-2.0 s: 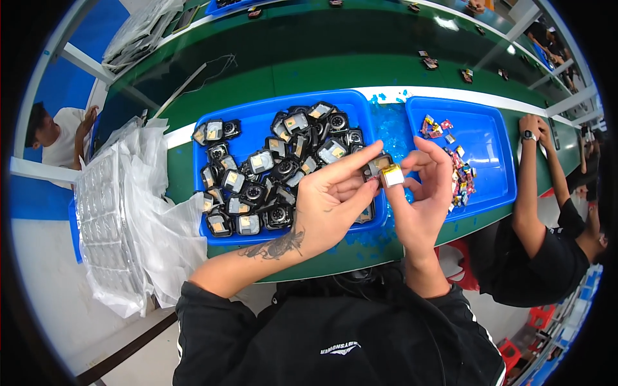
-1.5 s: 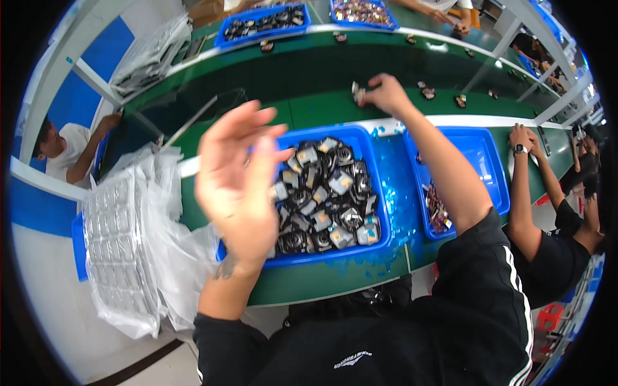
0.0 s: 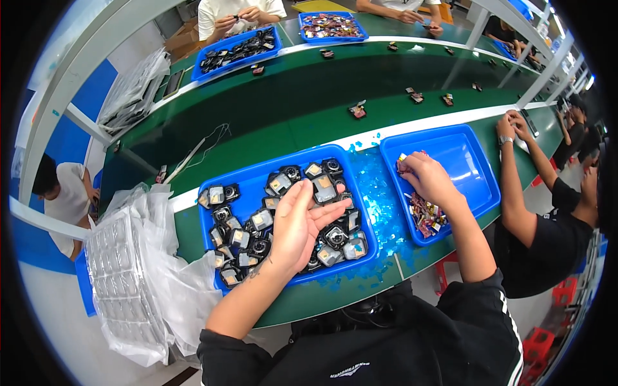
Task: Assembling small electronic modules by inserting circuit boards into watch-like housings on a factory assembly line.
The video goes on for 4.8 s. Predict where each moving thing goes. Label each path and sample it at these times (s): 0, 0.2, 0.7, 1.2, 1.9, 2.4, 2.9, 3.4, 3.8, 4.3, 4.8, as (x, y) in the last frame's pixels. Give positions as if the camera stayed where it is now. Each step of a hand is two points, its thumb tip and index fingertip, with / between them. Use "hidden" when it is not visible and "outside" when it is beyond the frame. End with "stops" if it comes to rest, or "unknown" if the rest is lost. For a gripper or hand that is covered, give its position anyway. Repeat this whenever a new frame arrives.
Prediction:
black watch housing: (323, 188) (322, 194) (334, 200) (332, 207) (341, 223) (342, 201) (349, 202) (358, 213) (350, 198) (351, 210) (357, 217)
red circuit board with battery: (402, 164) (399, 166) (371, 216) (356, 222) (362, 236) (348, 215) (354, 219) (356, 228) (358, 216) (366, 226) (367, 221)
left hand: (307, 181)/(326, 179) (319, 191)/(322, 183) (359, 228)/(363, 203) (354, 223)/(359, 209) (357, 221)/(364, 214) (344, 216)/(345, 182) (349, 222)/(350, 186) (348, 228)/(355, 193) (337, 213)/(343, 186) (352, 228)/(363, 211) (360, 231)/(365, 224)
right hand: (406, 175)/(407, 170) (409, 172)/(405, 164) (387, 208)/(390, 200) (362, 213)/(368, 206) (368, 216)/(361, 207) (358, 210)/(353, 199) (360, 213)/(358, 208) (361, 217)/(379, 211) (368, 225)/(369, 212) (377, 222)/(373, 216) (378, 224)/(380, 214)

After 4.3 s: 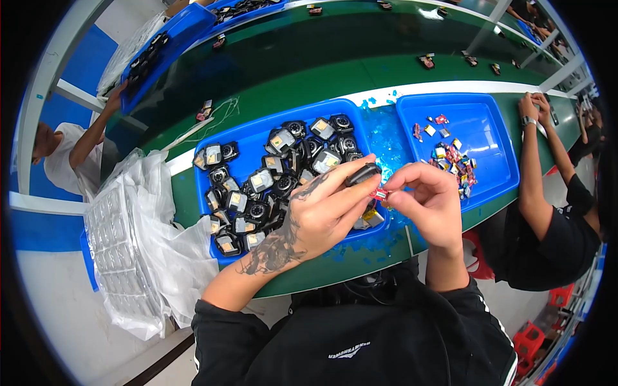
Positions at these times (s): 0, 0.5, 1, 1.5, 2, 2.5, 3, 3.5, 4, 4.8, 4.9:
black watch housing: (362, 175) (369, 182) (366, 177) (355, 178) (342, 71) (385, 53) stops
red circuit board with battery: (380, 195) (380, 188) (369, 181) (355, 182) (339, 71) (382, 52) stops
black watch housing: hidden hidden hidden hidden hidden hidden (296, 131) (326, 142) (336, 154) (342, 168) (344, 170)
red circuit board with battery: hidden hidden hidden hidden hidden hidden (453, 118) (445, 117) (357, 177) (364, 187) (365, 189)
left hand: (362, 194)/(376, 176) (371, 199)/(377, 191) (368, 194)/(370, 160) (364, 190)/(359, 146) (393, 225)/(376, 166) (362, 206)/(335, 151) (289, 135)/(293, 117) (334, 150)/(330, 119) (364, 194)/(364, 169) (360, 177)/(363, 175) (363, 180)/(367, 179)
right hand: (392, 191)/(388, 183) (393, 192)/(395, 181) (381, 184)/(397, 170) (374, 183)/(381, 157) (356, 73)/(361, 59) (317, 95)/(313, 80) (307, 135)/(309, 130) (439, 119)/(442, 118) (368, 157)/(372, 154) (387, 158)/(379, 145) (382, 164)/(371, 151)

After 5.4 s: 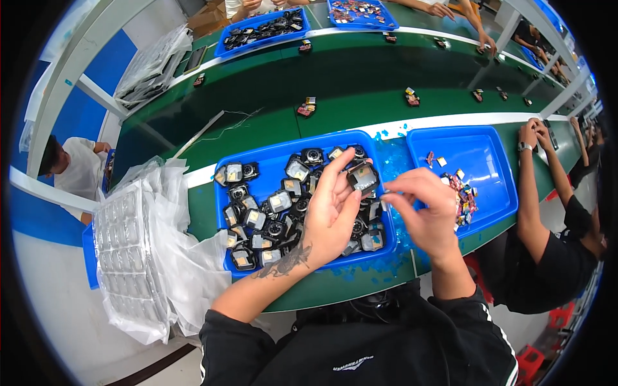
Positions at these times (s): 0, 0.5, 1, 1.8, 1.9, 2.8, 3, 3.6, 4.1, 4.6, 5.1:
black watch housing: (362, 178) (366, 178) (371, 179) (375, 187) (367, 177) (369, 197) (372, 198) (375, 200) (376, 192) (371, 188) (371, 188)
left hand: (358, 194)/(355, 152) (364, 197)/(363, 161) (368, 203)/(368, 164) (369, 207)/(366, 161) (365, 198)/(348, 146) (374, 216)/(379, 207) (375, 218)/(380, 209) (377, 214)/(383, 206) (374, 207)/(378, 172) (373, 208)/(368, 166) (369, 204)/(369, 170)
right hand: (389, 195)/(393, 185) (377, 192)/(375, 181) (374, 192)/(377, 185) (380, 193)/(397, 170) (395, 199)/(406, 172) (394, 211)/(395, 205) (387, 214)/(390, 203) (395, 211)/(399, 184) (385, 200)/(399, 176) (384, 201)/(397, 176) (376, 202)/(389, 172)

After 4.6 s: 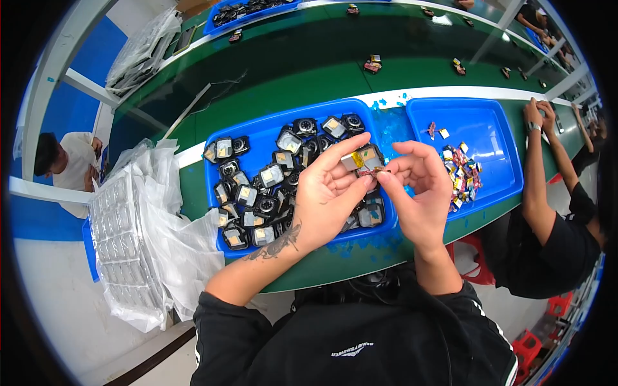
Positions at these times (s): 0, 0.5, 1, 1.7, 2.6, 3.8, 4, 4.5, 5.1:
black watch housing: (368, 159) (367, 159) (367, 160) (358, 72) (387, 66) stops
red circuit board with battery: (371, 172) (366, 166) (363, 167) (354, 72) (383, 64) stops
black watch housing: hidden hidden hidden hidden (336, 151) (367, 174) (362, 169) (357, 168) (367, 157)
red circuit board with battery: hidden hidden hidden hidden hidden (389, 199) (382, 187) (378, 177) (381, 175)
left hand: (370, 180)/(364, 135) (365, 176)/(365, 138) (368, 174)/(367, 141) (413, 263)/(424, 227) (339, 151)/(344, 146) (393, 217)/(391, 199) (388, 205)/(386, 192) (382, 185)/(382, 180) (364, 175)/(364, 135)
right hand: (381, 173)/(395, 145) (373, 174)/(386, 141) (373, 173)/(380, 146) (360, 71)/(365, 64) (439, 144)/(444, 137) (397, 196)/(403, 186) (392, 193)/(402, 183) (407, 158)/(405, 145) (396, 174)/(395, 164)

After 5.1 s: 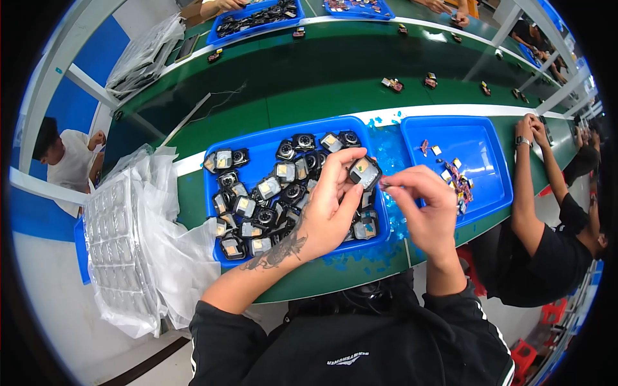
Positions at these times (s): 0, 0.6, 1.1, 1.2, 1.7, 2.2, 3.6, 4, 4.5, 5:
black watch housing: (364, 173) (375, 172) (379, 181) (380, 182) (376, 177) (378, 197) (363, 180) (370, 98) (391, 93) (391, 93)
red circuit board with battery: (377, 189) (377, 195) (375, 203) (372, 204) (384, 201) (389, 212) (364, 194) (366, 96) (388, 91) (388, 91)
left hand: (361, 190)/(362, 151) (366, 194)/(371, 155) (366, 200)/(373, 163) (364, 194)/(369, 158) (363, 201)/(382, 181) (373, 212)/(381, 204) (364, 197)/(342, 143) (264, 160)/(261, 147) (275, 193)/(263, 176) (329, 194)/(329, 181)
right hand: (391, 188)/(390, 179) (380, 188)/(381, 180) (379, 192)/(391, 187) (376, 185)/(391, 172) (393, 201)/(392, 192) (396, 203)/(399, 206) (375, 187)/(382, 155) (378, 97)/(382, 84) (397, 83)/(400, 72) (336, 195)/(341, 179)

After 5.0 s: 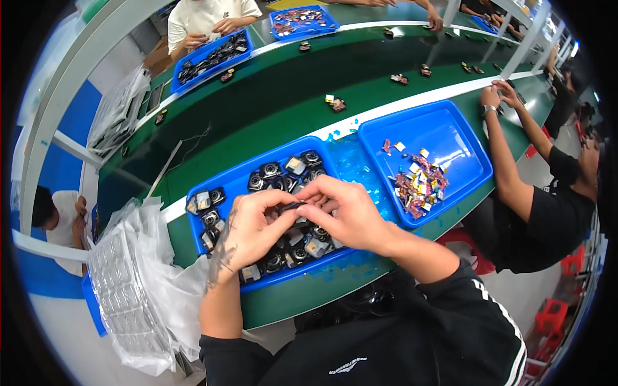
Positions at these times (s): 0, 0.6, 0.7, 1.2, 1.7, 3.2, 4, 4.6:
black watch housing: (288, 207) (306, 182) (306, 182) (324, 204) (316, 203) (334, 186) (327, 186) (333, 202)
red circuit board with battery: hidden hidden (426, 153) (350, 209) (333, 198) (339, 210) (346, 206) (347, 212)
left hand: (297, 213)/(295, 201) (305, 185)/(304, 164) (309, 190)/(303, 161) (348, 217)/(348, 200) (334, 201)/(338, 194) (331, 208)/(330, 174) (329, 212)/(341, 190) (336, 220)/(339, 209)
right hand: (302, 213)/(304, 197) (408, 158)/(412, 153) (414, 150)/(417, 146) (359, 192)/(360, 186) (362, 183)/(360, 178) (338, 197)/(342, 190) (353, 208)/(354, 194) (359, 210)/(353, 201)

